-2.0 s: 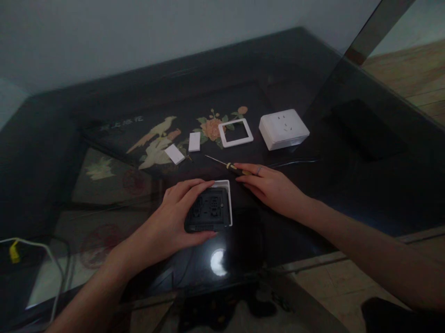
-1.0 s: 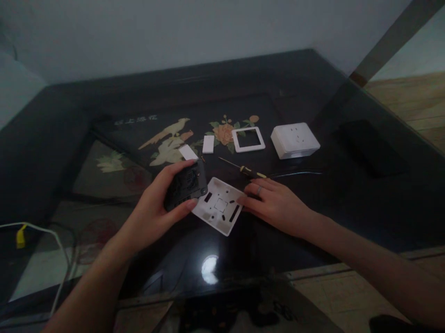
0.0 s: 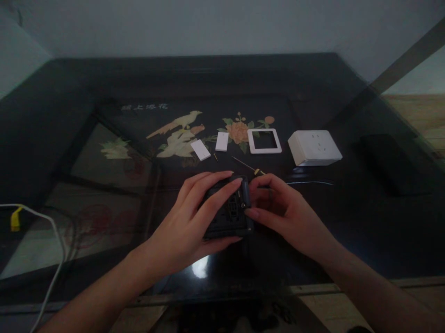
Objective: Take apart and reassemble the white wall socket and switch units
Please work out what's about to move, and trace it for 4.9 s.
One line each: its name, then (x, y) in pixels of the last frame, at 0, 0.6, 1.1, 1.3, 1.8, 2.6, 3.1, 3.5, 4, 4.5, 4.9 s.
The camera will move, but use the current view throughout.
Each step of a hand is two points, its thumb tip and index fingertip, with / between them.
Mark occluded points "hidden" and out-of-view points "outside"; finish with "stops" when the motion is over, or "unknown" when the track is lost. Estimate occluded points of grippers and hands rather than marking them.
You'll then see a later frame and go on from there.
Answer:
white switch back box: (235, 210) (248, 213) (248, 213) (248, 208) (250, 210) (229, 210) stops
small metal screw: (244, 205) (242, 209) (247, 208) (269, 189) (255, 195) (251, 198) (251, 199) (251, 198) (243, 203) stops
left hand: (234, 227)/(238, 183) (235, 224)/(243, 183) (239, 230)/(241, 182) (235, 225)/(240, 182) (237, 227)/(245, 187) (217, 233)/(221, 183) stops
right hand: (243, 214)/(250, 194) (246, 209)/(243, 210) (255, 206)/(247, 210) (272, 192)/(271, 193) (258, 196)/(255, 194) (256, 200)/(252, 198) (256, 201)/(252, 200) (255, 200)/(251, 199) (247, 203)/(244, 204) stops

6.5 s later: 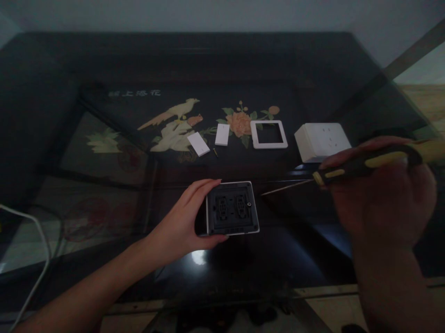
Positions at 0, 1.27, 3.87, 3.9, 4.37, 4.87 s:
yellow and black screwdriver: (348, 170) (339, 205) (297, 192) (297, 193) (299, 192) (300, 190)
right hand: (382, 159)/(372, 149) (302, 216)/(342, 182) (280, 201)/(264, 164) (282, 201)/(264, 167) (280, 194)/(263, 180) (276, 190)/(282, 178)

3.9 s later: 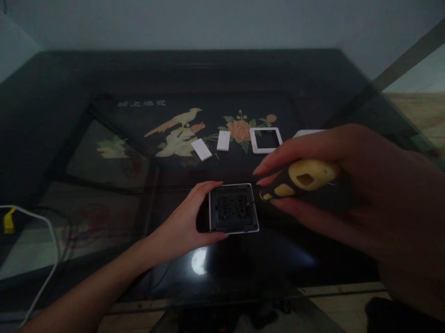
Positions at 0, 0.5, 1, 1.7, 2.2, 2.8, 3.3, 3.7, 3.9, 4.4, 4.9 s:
yellow and black screwdriver: (286, 185) (288, 184) (290, 183) (288, 186) (289, 184) (289, 183) (289, 197) (285, 187) (284, 189) (288, 191) (289, 190)
right hand: (275, 193)/(260, 165) (274, 188)/(259, 176) (270, 184)/(275, 175) (288, 196)/(261, 179) (286, 192)/(272, 177) (288, 194)/(267, 178) (269, 191)/(266, 181) (294, 193)/(252, 161) (278, 192)/(236, 164) (290, 204)/(257, 168) unknown

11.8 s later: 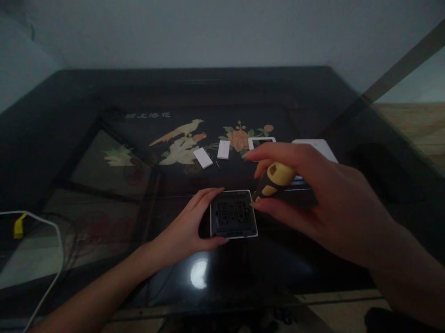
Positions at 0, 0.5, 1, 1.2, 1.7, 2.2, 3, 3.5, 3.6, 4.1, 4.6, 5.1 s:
yellow and black screwdriver: (270, 183) (286, 151) (246, 179) (244, 180) stops
small metal screw: (217, 165) (217, 165) (217, 165) (217, 165) (220, 168) (222, 171) (218, 207) (222, 213) (223, 215) (225, 217) stops
left hand: (225, 237)/(225, 191) (225, 242)/(226, 189) (230, 241)/(230, 194) (207, 190)/(216, 184) (221, 160)/(213, 165) (220, 174)/(218, 176) (218, 209)/(220, 207) (220, 215)/(224, 213) (221, 215)/(224, 215) (222, 219)/(228, 218) (223, 221)/(223, 218) (222, 220)/(223, 217)
right hand: (254, 196)/(244, 157) (296, 156)/(318, 140) (254, 182)/(252, 177) (252, 184)/(247, 179) (257, 183)/(252, 181) (267, 198)/(260, 194) (239, 244)/(232, 202) stops

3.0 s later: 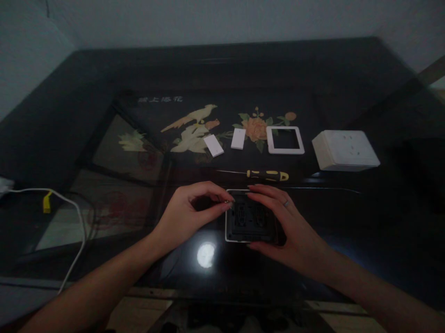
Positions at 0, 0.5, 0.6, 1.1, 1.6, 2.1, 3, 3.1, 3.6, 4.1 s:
yellow and black screwdriver: (255, 174) (255, 174) (255, 174) (255, 174) (255, 174) (255, 174) (255, 174) (255, 174) (266, 174) (191, 154)
small metal screw: (230, 202) (234, 209) (235, 210) (238, 213) (236, 216) (236, 215) (233, 218) stops
left hand: (230, 204)/(232, 202) (231, 209)/(236, 208) (232, 210)/(236, 210) (234, 214)/(240, 214) (234, 216)/(234, 213) (234, 215)/(235, 213) (232, 211)/(235, 206) (232, 201)/(234, 198) (267, 179)/(277, 170) (206, 143)/(166, 82)

